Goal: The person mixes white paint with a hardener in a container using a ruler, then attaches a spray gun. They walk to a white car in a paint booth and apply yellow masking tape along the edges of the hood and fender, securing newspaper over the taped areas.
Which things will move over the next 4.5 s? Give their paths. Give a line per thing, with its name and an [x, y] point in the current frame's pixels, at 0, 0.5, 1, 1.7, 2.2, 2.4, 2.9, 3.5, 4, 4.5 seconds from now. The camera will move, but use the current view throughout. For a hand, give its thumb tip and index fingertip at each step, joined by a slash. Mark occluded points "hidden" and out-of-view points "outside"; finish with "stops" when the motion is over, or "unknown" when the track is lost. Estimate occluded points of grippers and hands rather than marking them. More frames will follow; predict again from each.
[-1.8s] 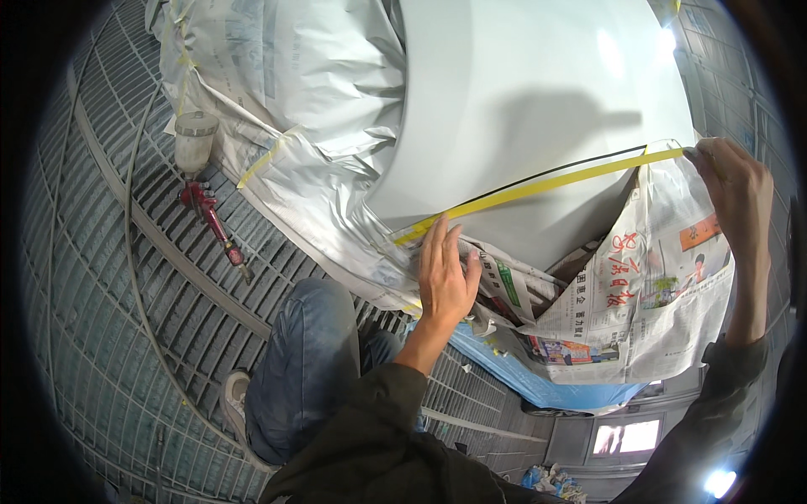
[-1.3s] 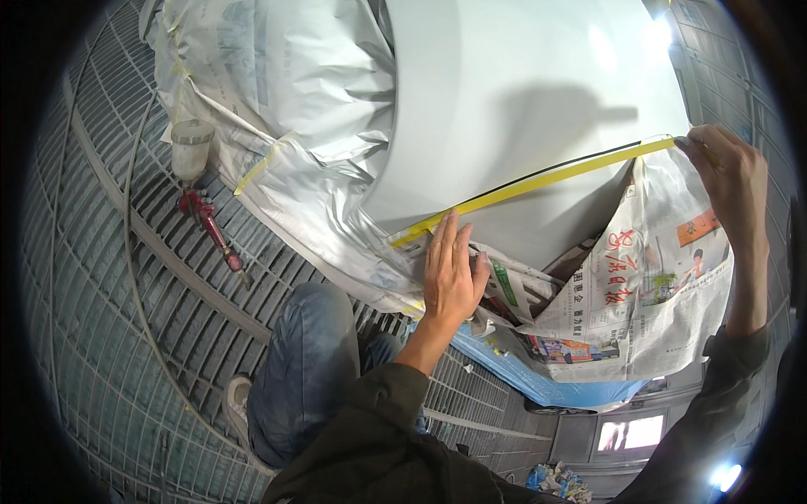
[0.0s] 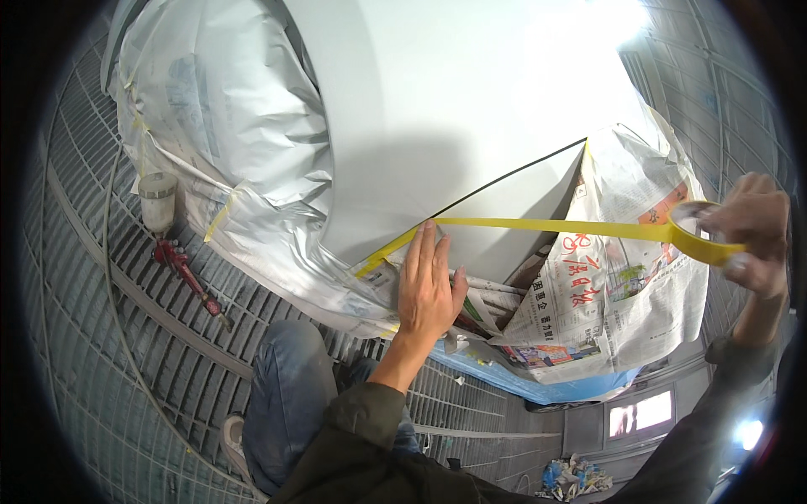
yellow masking tape roll: [704, 233] [682, 119] [672, 116] [668, 126] [667, 131] [666, 131] [663, 132] [660, 133] [654, 128] [663, 125]
left hand: [454, 270]/[439, 236] [461, 265]/[447, 232] [471, 258]/[462, 225] [486, 252]/[480, 216] [496, 248]/[486, 211] [497, 246]/[491, 209] [516, 239]/[509, 201] [521, 236]/[515, 198] [538, 231]/[532, 189] [538, 216]/[544, 178]
right hand: [697, 240]/[684, 204] [682, 113]/[683, 113] [668, 109]/[672, 107] [665, 114]/[669, 111] [662, 121]/[666, 120] [660, 122]/[663, 120] [657, 122]/[660, 119] [657, 128]/[660, 129] [652, 123]/[656, 125] [654, 132]/[658, 130]

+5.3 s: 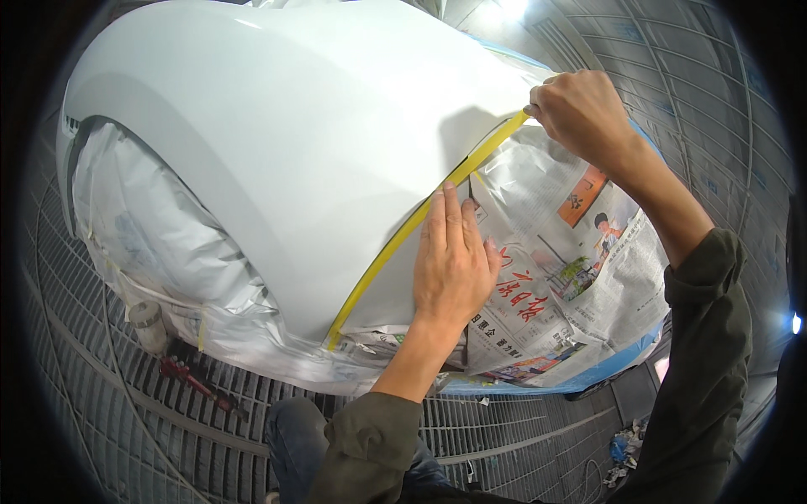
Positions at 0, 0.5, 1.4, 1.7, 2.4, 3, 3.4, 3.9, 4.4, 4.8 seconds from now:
yellow masking tape roll: [542, 106] [541, 107] [540, 107] [545, 111] [604, 126] [587, 161] [608, 207] [642, 304] [578, 360] [532, 386]
left hand: [485, 242]/[463, 203] [500, 231]/[478, 197] [505, 219]/[490, 188] [506, 212]/[491, 185] [495, 195]/[489, 175] [493, 193]/[491, 179] [502, 198]/[490, 186] [491, 263]/[486, 238] [432, 329]/[424, 310] [476, 323]/[476, 302]
right hand: [541, 105]/[550, 107] [544, 107]/[551, 111] [547, 107]/[549, 111] [550, 116]/[552, 119] [557, 156]/[562, 159] [546, 206]/[553, 197] [580, 242]/[588, 234] [622, 321]/[628, 314] [569, 376]/[573, 372] [527, 395]/[527, 390]

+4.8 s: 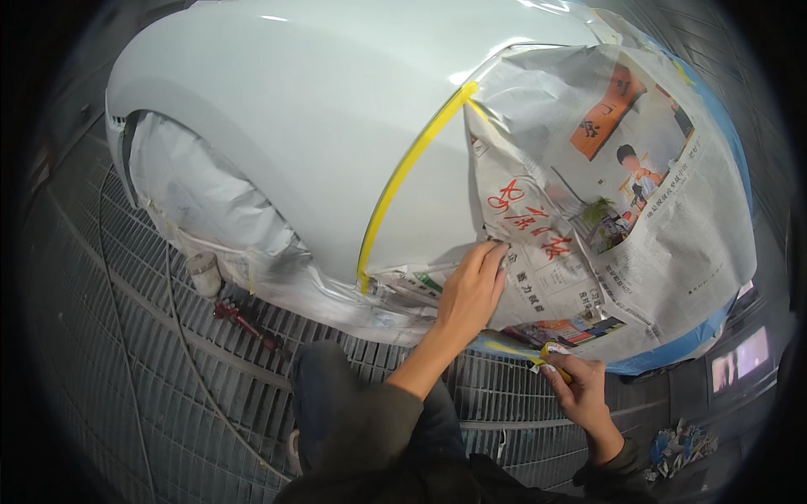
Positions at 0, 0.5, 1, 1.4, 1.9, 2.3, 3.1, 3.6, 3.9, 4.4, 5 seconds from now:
yellow masking tape roll: [555, 358] [521, 318] [522, 289] [521, 284] [529, 345] [491, 361] [527, 463] hidden hidden hidden [70, 101]
left hand: [502, 276]/[502, 252] [464, 303]/[473, 283] [488, 278]/[490, 275] [495, 259]/[502, 260] [504, 255]/[508, 252] [460, 354]/[464, 339] outside unknown
right hand: [547, 367]/[548, 362] [509, 317]/[511, 316] [507, 276]/[509, 276] [512, 269]/[510, 270] [547, 337]/[542, 335] [487, 366]/[488, 346] [511, 491]/[527, 486] [492, 488]/[508, 473] [295, 466]/[333, 453] [102, 334]/[119, 341] unknown

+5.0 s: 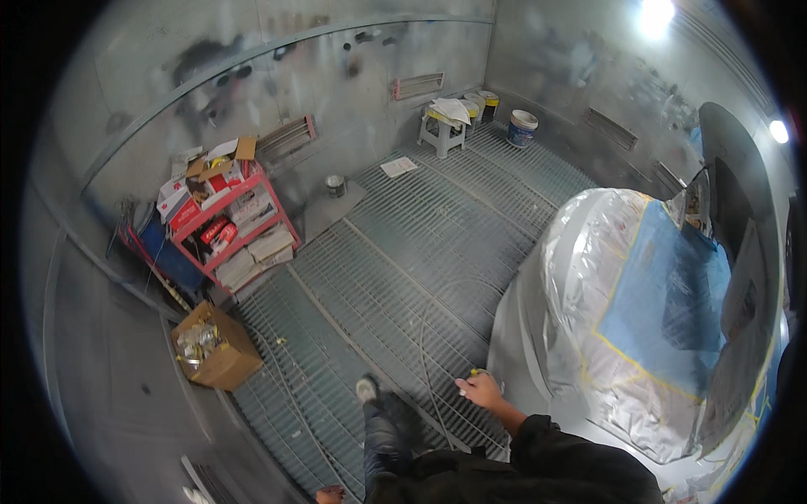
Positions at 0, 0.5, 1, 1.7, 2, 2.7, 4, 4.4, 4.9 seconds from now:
yellow masking tape roll: [475, 375] [477, 283] [475, 224] [396, 152] [370, 129] [256, 107] [254, 142] [256, 142] [259, 146]
loose newspaper sheet: [187, 160] [187, 160] [187, 160] [194, 167] [177, 147] [261, 112] [263, 153] [265, 156] [268, 158]
left hand: [333, 482]/[334, 482] [322, 297]/[318, 306] [323, 208]/[324, 212] [203, 173]/[197, 169] [171, 139]/[168, 144] [253, 123]/[259, 129] [268, 152]/[265, 155] [268, 156]/[267, 158] [273, 159]/[271, 160]
right hand: [455, 382]/[464, 390] [477, 345]/[485, 359] [466, 213]/[465, 217] [396, 156]/[402, 159] [363, 135]/[369, 138] [261, 111]/[257, 116] [261, 149]/[259, 153] stops

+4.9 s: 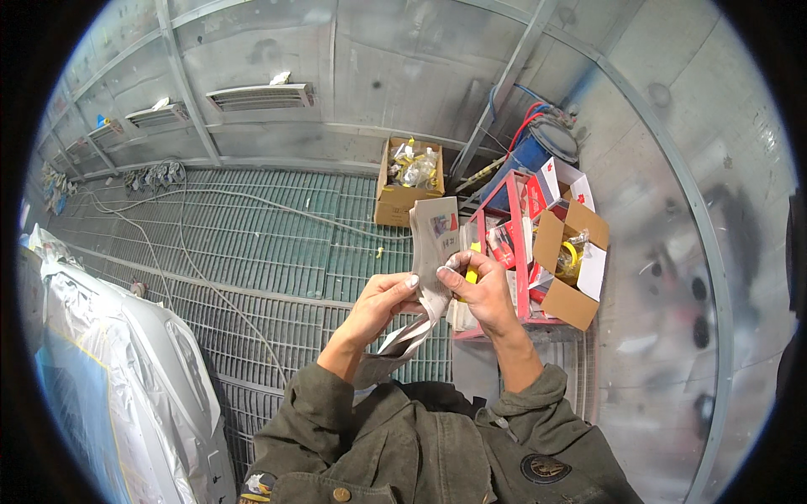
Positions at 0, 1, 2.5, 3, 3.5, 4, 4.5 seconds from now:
yellow masking tape roll: [470, 271] [452, 278] outside outside outside outside outside
loose newspaper sheet: [429, 275] [414, 274] [539, 474] outside outside outside outside
left hand: [409, 278]/[430, 285] [409, 288]/[422, 287] [548, 465]/[545, 462] outside outside outside [534, 395]/[529, 401]
right hand: [437, 272]/[444, 270] [414, 285]/[429, 271] [466, 497]/[462, 501] outside outside outside outside

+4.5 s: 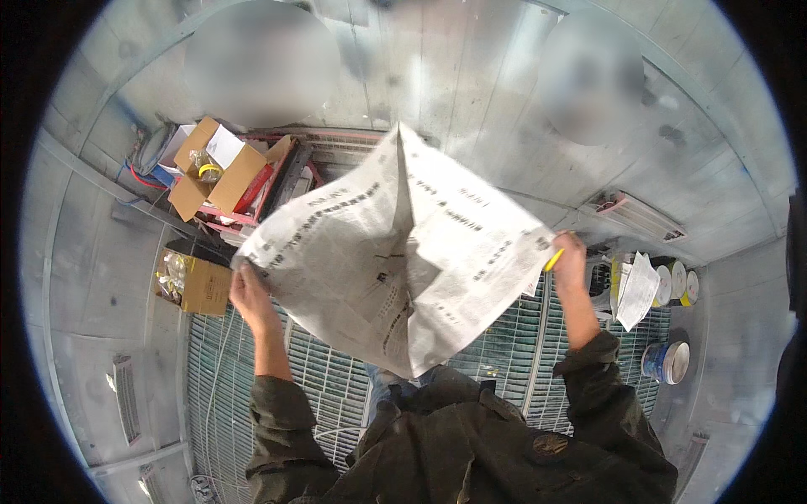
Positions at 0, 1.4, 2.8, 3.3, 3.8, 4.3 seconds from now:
yellow masking tape roll: [554, 260] [727, 233] hidden hidden hidden [78, 398]
loose newspaper sheet: [401, 258] [628, 266] [315, 225] [189, 286] [150, 303] [128, 455]
left hand: [244, 264]/[259, 264] [384, 266]/[380, 257] [287, 347]/[279, 343] [280, 383]/[270, 384] [214, 427]/[206, 423] [143, 483]/[136, 478]
right hand: [557, 239]/[554, 240] [705, 212]/[708, 208] unknown

